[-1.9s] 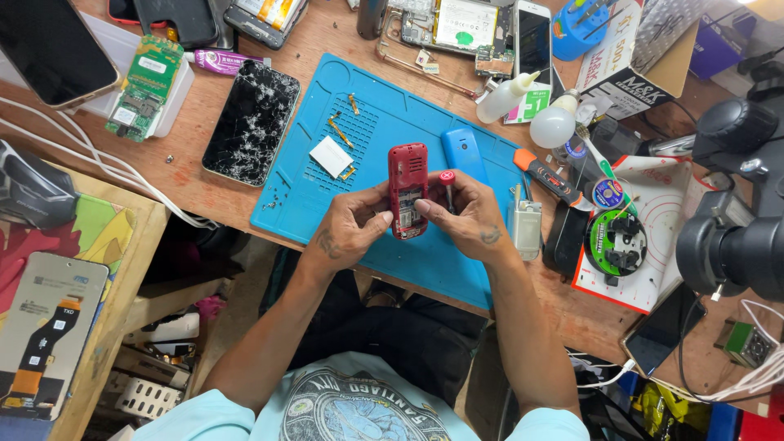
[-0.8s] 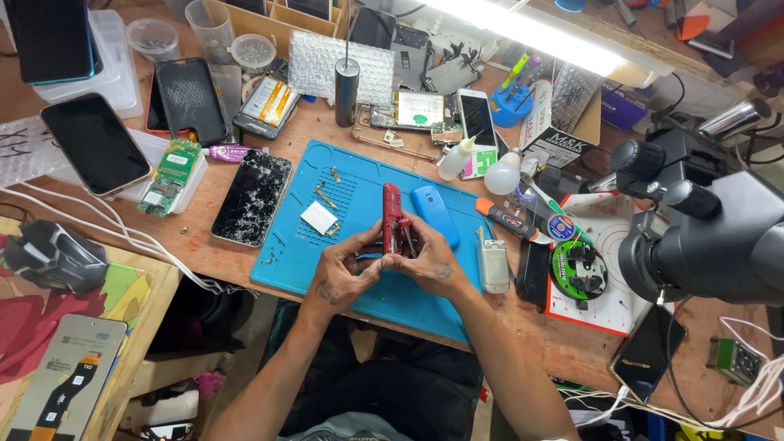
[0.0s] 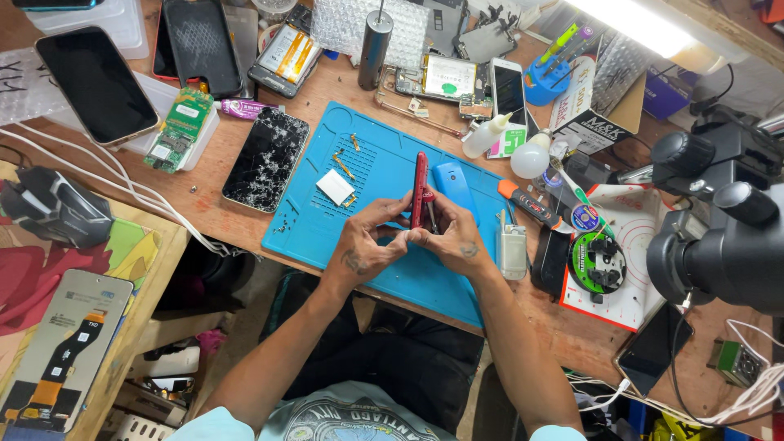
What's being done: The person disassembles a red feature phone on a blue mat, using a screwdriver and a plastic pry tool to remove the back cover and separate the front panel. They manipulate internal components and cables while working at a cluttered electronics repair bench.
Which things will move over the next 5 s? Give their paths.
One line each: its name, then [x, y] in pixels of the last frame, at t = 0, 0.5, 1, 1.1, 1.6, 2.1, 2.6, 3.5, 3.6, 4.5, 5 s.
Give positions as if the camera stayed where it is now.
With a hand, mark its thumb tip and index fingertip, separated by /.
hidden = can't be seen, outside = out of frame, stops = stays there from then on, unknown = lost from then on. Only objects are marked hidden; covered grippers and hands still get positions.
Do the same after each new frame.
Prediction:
red feature phone: [419, 192] [411, 202] [406, 208] [404, 210] [401, 215] [399, 218] [396, 221] [420, 196] [420, 195] [408, 201] [407, 197]
red-capped precision screwdriver: [431, 212] [426, 219] [421, 225] [419, 226] [418, 230] [416, 232] [414, 234] [432, 231] [433, 229] [422, 215] [423, 213]
left hand: [409, 234]/[417, 186] [412, 234]/[407, 168] [404, 231]/[396, 153] [405, 231]/[394, 151] [402, 219]/[402, 161] [401, 215]/[401, 167] [391, 210]/[395, 172] [408, 232]/[406, 176] [412, 236]/[415, 181] [397, 241]/[402, 184] [397, 229]/[401, 184]
right hand: [408, 233]/[405, 192] [404, 250]/[409, 190] [400, 257]/[399, 195] [402, 258]/[397, 199] [400, 260]/[394, 206] [398, 261]/[394, 209] [396, 266]/[394, 206] [413, 216]/[409, 194] [415, 215]/[413, 190] [396, 224]/[409, 187] [396, 223]/[410, 190]

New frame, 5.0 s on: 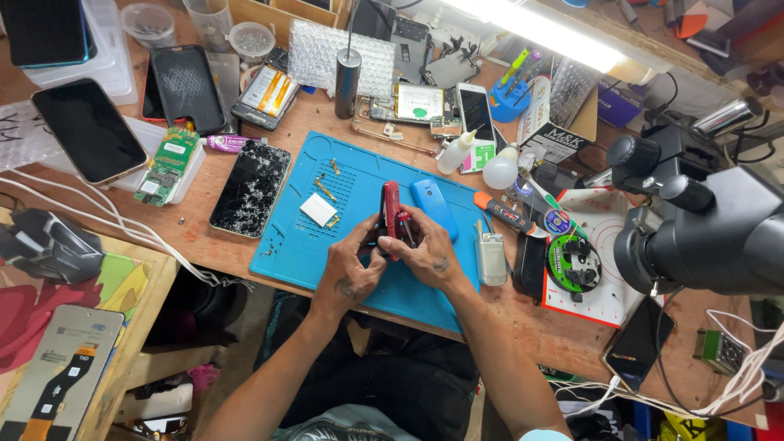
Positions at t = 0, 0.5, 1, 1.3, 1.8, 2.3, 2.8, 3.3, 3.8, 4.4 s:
red feature phone: [390, 216] [393, 208] [370, 210] [369, 209] [376, 215] [379, 216] [380, 221] [389, 229] stops
red-capped precision screwdriver: [407, 230] [420, 228] [403, 237] [406, 243] [403, 243] [401, 245] [410, 241] [419, 238] stops
left hand: [381, 246]/[382, 204] [377, 234]/[379, 192] [398, 235]/[359, 188] [389, 230]/[348, 174] [403, 251]/[378, 200] [401, 247]/[374, 205] [397, 253]/[377, 210] [404, 262]/[382, 215] [406, 265]/[386, 211] [402, 263]/[385, 206]
right hand: [381, 242]/[392, 209] [397, 251]/[405, 198] [382, 261]/[390, 218] [387, 255]/[392, 233] [392, 256]/[391, 229] [400, 254]/[394, 226] [404, 259]/[393, 226] [404, 254]/[398, 232] [406, 257]/[401, 236] [400, 251]/[396, 226]

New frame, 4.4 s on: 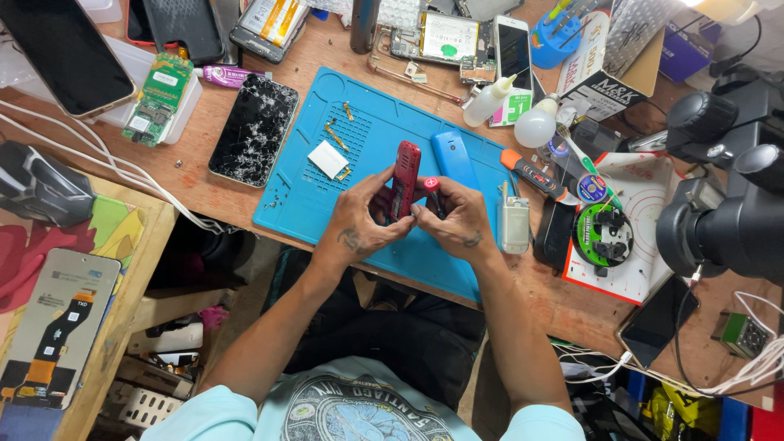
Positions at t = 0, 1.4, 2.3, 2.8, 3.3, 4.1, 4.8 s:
red-capped precision screwdriver: [435, 196] [429, 197] [496, 178] [438, 198] [425, 197] [427, 199] [425, 190]
left hand: [415, 222]/[400, 159] [408, 220]/[392, 157] [396, 216]/[386, 163] [394, 217]/[378, 171] stops
right hand: [413, 208]/[411, 182] [406, 203]/[403, 177] [496, 174]/[469, 177] [414, 201]/[442, 171] [409, 198]/[432, 167] [405, 213]/[417, 174] [410, 210]/[428, 175]

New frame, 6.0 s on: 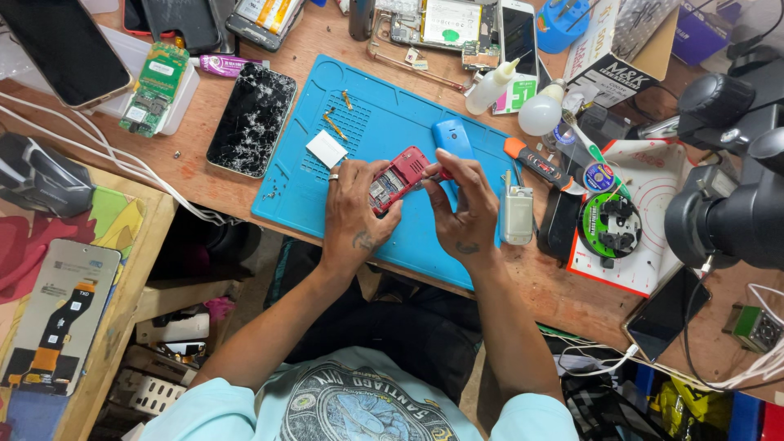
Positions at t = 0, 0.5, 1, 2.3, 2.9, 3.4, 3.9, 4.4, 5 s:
red feature phone: [396, 180] [395, 178] [397, 167] [412, 185] [406, 184] [402, 187] stops
red-capped precision screwdriver: [432, 179] [456, 174] [438, 187] [430, 204] [438, 196] [470, 194] [440, 199] [432, 181] [434, 179]
left hand: [399, 204]/[386, 164] [400, 197]/[379, 163] [393, 180]/[371, 149] [415, 219]/[414, 160] [406, 215]/[404, 156] [402, 216]/[392, 158] [402, 216]/[388, 164] [401, 214]/[386, 162] [400, 209]/[381, 158]
right hand: [424, 185]/[438, 153] [453, 177]/[474, 144] [409, 192]/[449, 137] [414, 229]/[427, 140] [422, 223]/[431, 141] [464, 193]/[475, 175] [429, 194]/[440, 178] [414, 191]/[441, 149] [420, 185]/[445, 147]

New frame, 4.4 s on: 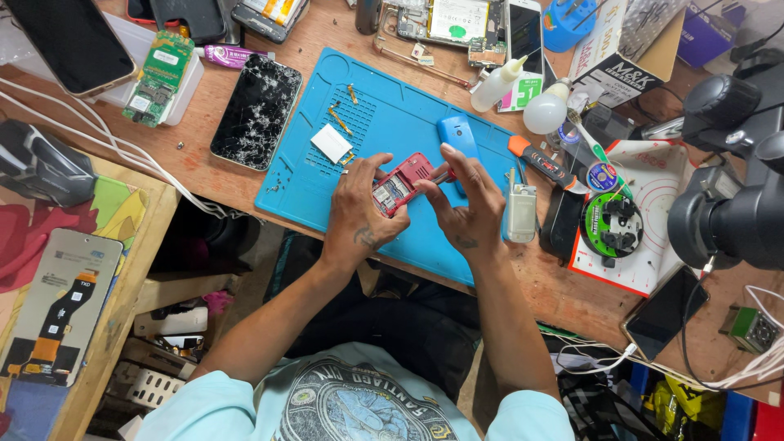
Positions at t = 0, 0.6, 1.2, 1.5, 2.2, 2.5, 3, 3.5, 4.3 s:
red feature phone: [401, 185] [399, 182] [400, 182] [400, 183] [406, 163] [400, 161] [400, 162] [407, 166] [403, 170]
red-capped precision screwdriver: [436, 178] [438, 176] [446, 179] [445, 165] [435, 193] [430, 197] [431, 196] [434, 192] [437, 192]
left hand: [403, 210]/[389, 157] [402, 205]/[384, 154] [404, 205]/[384, 156] [403, 204]/[384, 156] [407, 196]/[387, 153] [405, 193]/[386, 149] [408, 199]/[393, 153] [410, 218]/[397, 152] [405, 217]/[397, 158]
right hand: [417, 187]/[446, 146] [424, 182]/[450, 143] [428, 184]/[441, 158] [426, 186]/[455, 140] [402, 205]/[422, 143] [397, 215]/[415, 146] [405, 210]/[414, 149] [414, 205]/[426, 144] [412, 198]/[422, 143]

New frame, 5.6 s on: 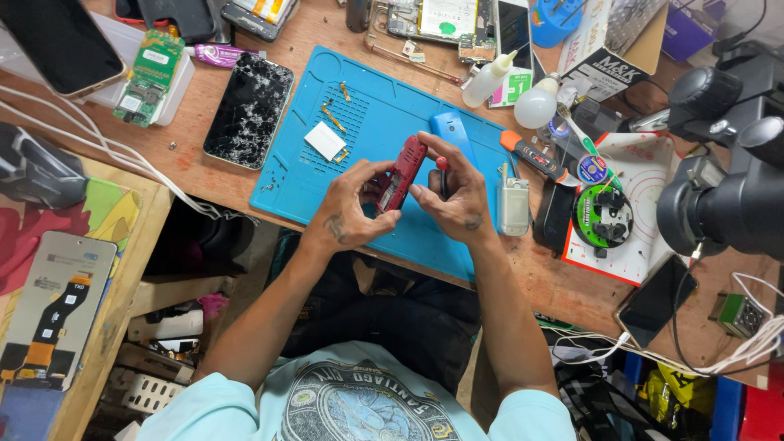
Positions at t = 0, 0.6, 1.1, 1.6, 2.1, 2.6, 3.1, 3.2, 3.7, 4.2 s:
red feature phone: [402, 176] [403, 178] [399, 176] [394, 166] [368, 143] [382, 165] [374, 167] stops
red-capped precision screwdriver: [442, 176] [447, 176] [451, 173] [458, 172] [470, 167] [484, 165] [482, 170] [478, 171] [477, 195] [476, 220]
black phone front panel with keypad: hidden hidden [414, 197] [413, 186] [422, 177] [441, 191] [439, 200] [435, 201] [423, 207] [450, 283]
left hand: [398, 216]/[396, 164] [402, 217]/[397, 165] [398, 211]/[396, 160] [388, 186]/[381, 156] [350, 156]/[379, 178] [387, 183]/[366, 154] [415, 225]/[390, 176] [426, 235]/[406, 175] [428, 229]/[421, 202] [428, 274]/[433, 240]
right hand: [412, 190]/[423, 136] [422, 178]/[428, 143] [432, 173]/[433, 139] [439, 171]/[443, 139] [449, 159]/[456, 135] [463, 157]/[466, 143] [456, 157]/[461, 152] [449, 162]/[455, 153] [457, 208]/[454, 182] [459, 312]/[457, 282]

